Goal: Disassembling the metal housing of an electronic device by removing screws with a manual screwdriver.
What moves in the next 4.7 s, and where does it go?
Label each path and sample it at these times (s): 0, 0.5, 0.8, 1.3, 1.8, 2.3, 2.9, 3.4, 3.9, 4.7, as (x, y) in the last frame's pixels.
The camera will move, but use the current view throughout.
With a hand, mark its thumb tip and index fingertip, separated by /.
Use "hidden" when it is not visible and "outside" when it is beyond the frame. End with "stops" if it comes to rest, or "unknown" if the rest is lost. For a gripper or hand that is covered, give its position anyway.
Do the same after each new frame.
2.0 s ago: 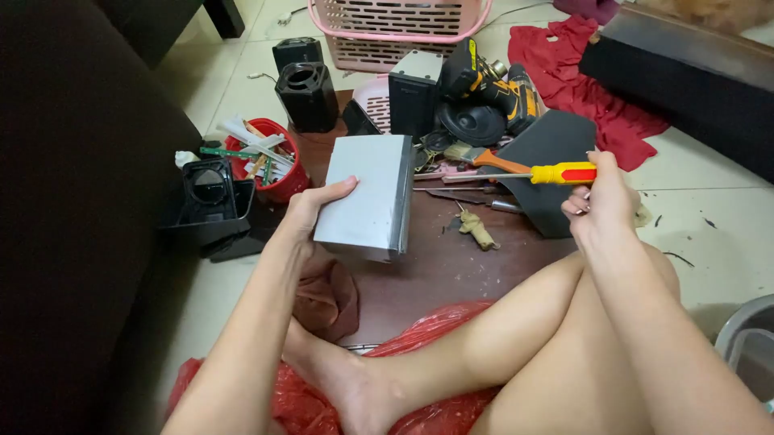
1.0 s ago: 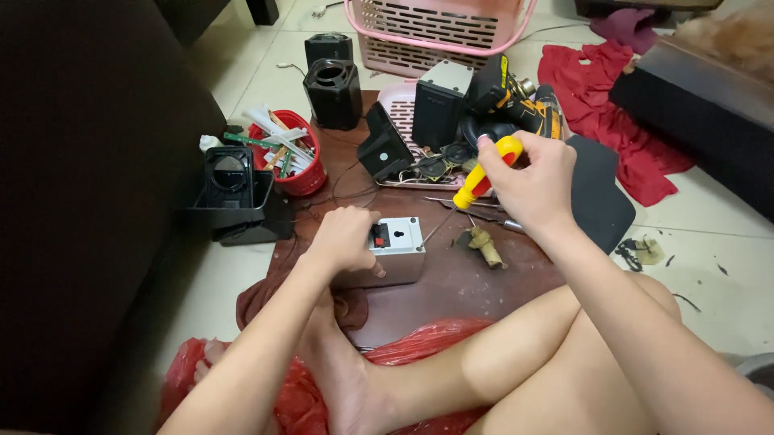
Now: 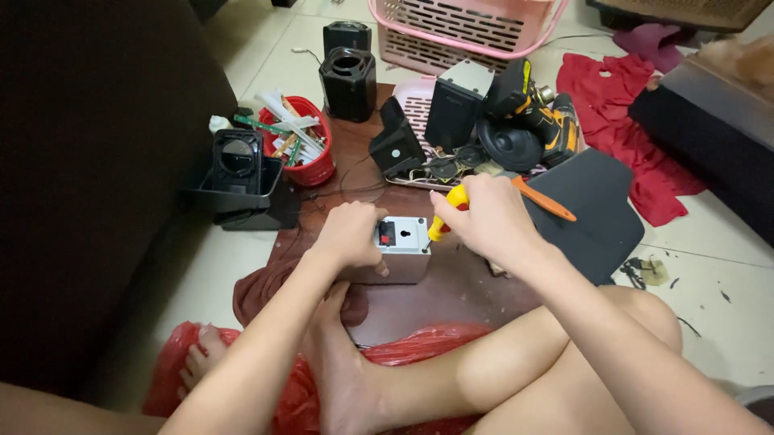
silver-gray speaker housing: (387, 250) (385, 251) (369, 245) stops
left hand: (382, 278)/(378, 230) (383, 279)/(380, 229) (431, 257)/(435, 207) (441, 231)/(455, 198) (446, 228)/(442, 208) (438, 243)/(440, 206) (446, 233)/(434, 207) (433, 241)/(441, 212) (435, 229)/(431, 224) (432, 242)/(439, 201)
right hand: (433, 202)/(459, 215) (435, 234)/(437, 222) (437, 231)/(437, 219) (426, 186)/(466, 194) (427, 194)/(463, 199) (448, 218)/(437, 195) (435, 206)/(460, 205) (436, 223)/(435, 215) (421, 204)/(439, 190) (433, 211)/(452, 202)

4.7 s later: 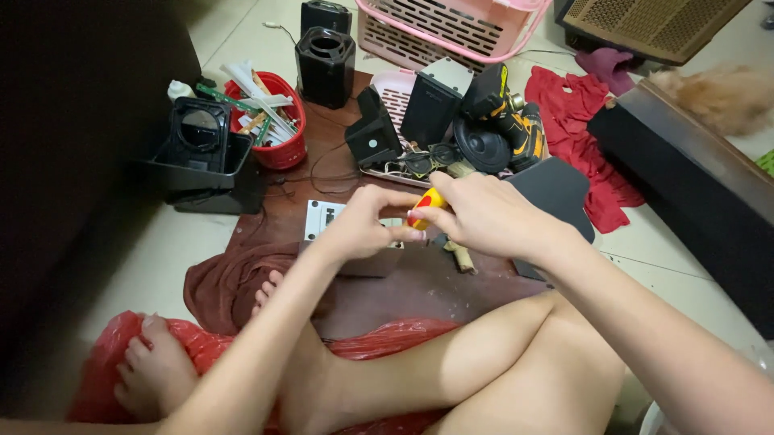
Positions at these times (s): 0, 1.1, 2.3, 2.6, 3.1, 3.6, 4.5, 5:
yellow and red screwdriver: (422, 211) (428, 217) (425, 200) (428, 197) (428, 199) (426, 210) (430, 198) (435, 195)
left hand: (418, 240)/(428, 200) (419, 242)/(430, 219) (436, 217)/(438, 217) (433, 196)/(429, 218) (438, 195)/(432, 211) (434, 210)/(434, 216) (466, 216)/(462, 226) (455, 218)/(453, 227)
right hand: (425, 209)/(443, 201) (414, 229)/(438, 211) (422, 211)/(436, 186) (408, 187)/(451, 209) (424, 200)/(451, 208) (432, 220)/(433, 201) (399, 178)/(417, 174) (382, 153)/(405, 187)

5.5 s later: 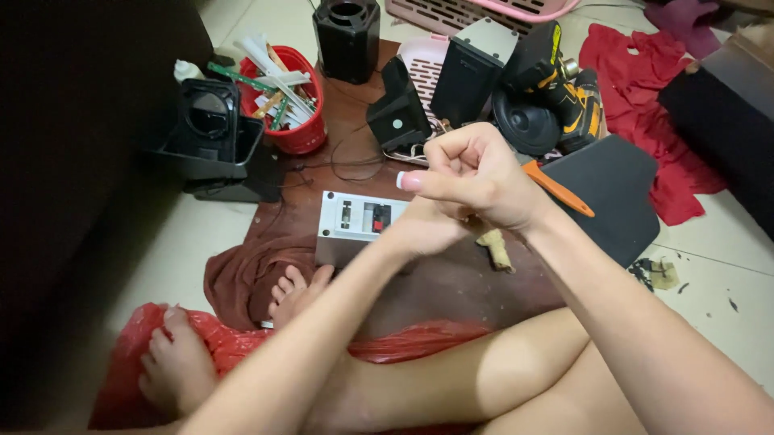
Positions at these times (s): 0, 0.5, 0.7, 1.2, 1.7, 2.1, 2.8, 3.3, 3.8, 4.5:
silver-gray speaker housing: (363, 231) (363, 231) (363, 231) (363, 231) (363, 231) (363, 231) (363, 231) (363, 231) (363, 231) (374, 243)
yellow and red screwdriver: (474, 190) (480, 187) (478, 186) (474, 182) (444, 195) (448, 220) (447, 219) (443, 228) (442, 225) (505, 156)
left hand: (449, 183)/(446, 196) (464, 206)/(464, 214) (459, 204)/(459, 214) (449, 197)/(446, 210) (450, 189)/(444, 210) (466, 234)/(463, 216) (450, 228)/(436, 210) (445, 252)/(441, 214) (451, 245)/(433, 234) (432, 254)/(407, 198)
right hand: (412, 178)/(466, 190) (421, 157)/(448, 176) (430, 133)/(451, 167) (411, 201)/(456, 197) (418, 190)/(473, 210) (442, 228)/(471, 211) (432, 211)/(481, 209) (459, 230)/(465, 219) (430, 235)/(466, 225) (509, 136)/(529, 132)

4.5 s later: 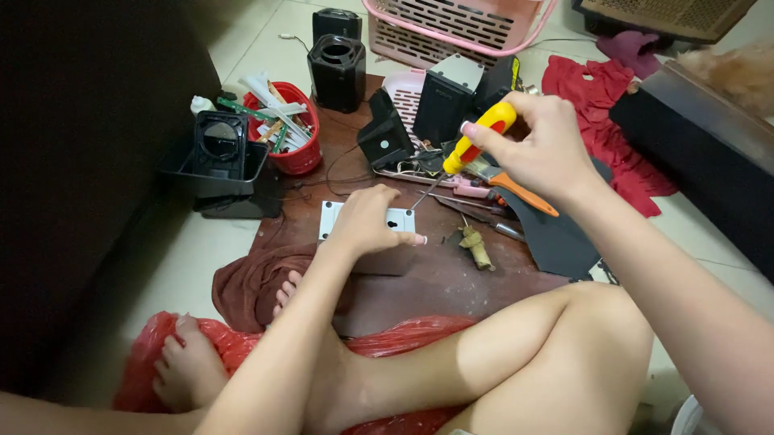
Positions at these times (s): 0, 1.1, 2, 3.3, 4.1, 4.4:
silver-gray speaker housing: (366, 237) (362, 224) (359, 225) (362, 221) (359, 221) (356, 219)
yellow and red screwdriver: (468, 147) (420, 165) (421, 173) (417, 173) (422, 163) (416, 166)
left hand: (417, 242)/(394, 197) (404, 261)/(393, 200) (432, 194)/(422, 189) (423, 231)/(398, 209) (423, 224)/(394, 213) (420, 226)/(392, 214)
right hand: (469, 131)/(485, 128) (413, 169)/(422, 165) (411, 158)/(445, 157) (426, 176)/(424, 173) (418, 162)/(421, 158) (409, 164)/(424, 157)

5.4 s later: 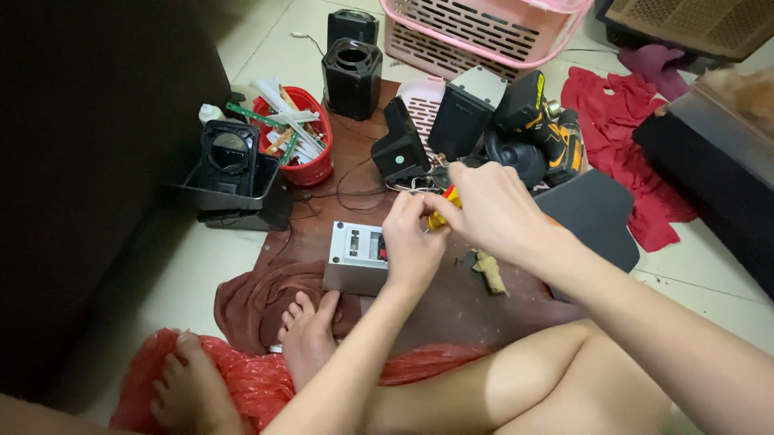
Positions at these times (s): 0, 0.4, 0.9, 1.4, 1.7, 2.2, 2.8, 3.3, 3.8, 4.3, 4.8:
silver-gray speaker housing: (369, 260) (369, 260) (369, 260) (369, 260) (369, 260) (369, 260) (387, 262) (414, 227) (430, 267) (432, 266) (428, 252)
yellow and red screwdriver: (444, 209) (450, 208) (460, 216) (461, 219) (457, 223) (456, 227) (581, 206) (495, 274) (512, 314) stops
left hand: (450, 223)/(442, 209) (448, 236)/(442, 204) (452, 234)/(443, 207) (455, 234)/(446, 209) (451, 231)/(442, 210) (454, 237)/(444, 215) (378, 299)/(384, 243) (401, 213)/(391, 214) (423, 251)/(406, 255) (423, 250)/(404, 256) (418, 234)/(398, 242)
right hand: (433, 205)/(460, 193) (440, 204)/(444, 190) (446, 190)/(462, 185) (448, 205)/(457, 193) (443, 199)/(470, 194) (451, 216)/(449, 191) (586, 187)/(591, 196) (497, 269)/(500, 278) (443, 249)/(461, 248) (447, 250)/(445, 248) (462, 242)/(448, 243)

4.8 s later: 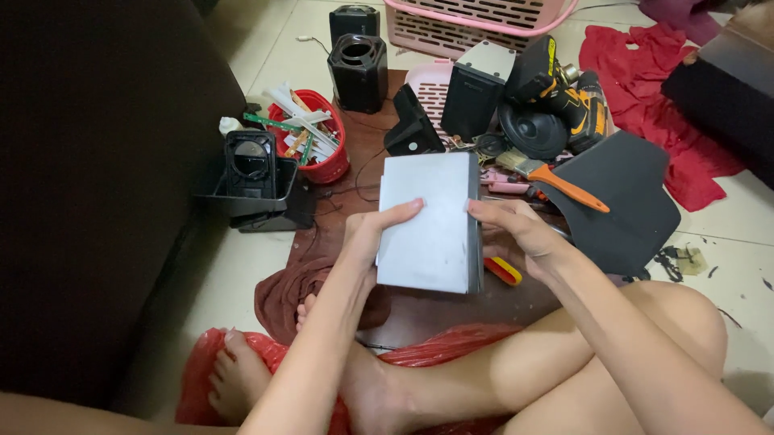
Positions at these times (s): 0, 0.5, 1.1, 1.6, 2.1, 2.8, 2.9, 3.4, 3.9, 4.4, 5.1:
silver-gray speaker housing: (429, 222) (436, 205) (420, 212) (420, 211) (437, 262) (432, 271) (431, 271) (428, 273) (440, 268) (458, 284) (458, 284)
left hand: (423, 208)/(409, 220) (437, 211)/(408, 239) (405, 217)/(402, 227) (403, 221)/(401, 230) (423, 223)/(403, 199) (442, 251)/(416, 215) (442, 257)/(414, 217) (438, 263)/(412, 217) (449, 260)/(421, 209) (464, 269)/(426, 209) (470, 268)/(428, 212)
right hand: (471, 210)/(462, 214) (458, 229)/(455, 240) (415, 247)/(421, 258) (416, 243)/(430, 255) (447, 254)/(466, 237) (451, 277)/(457, 232) (458, 275)/(457, 223) (469, 273)/(462, 218) (470, 276)/(479, 210) (482, 281)/(472, 207) (478, 276)/(473, 203)

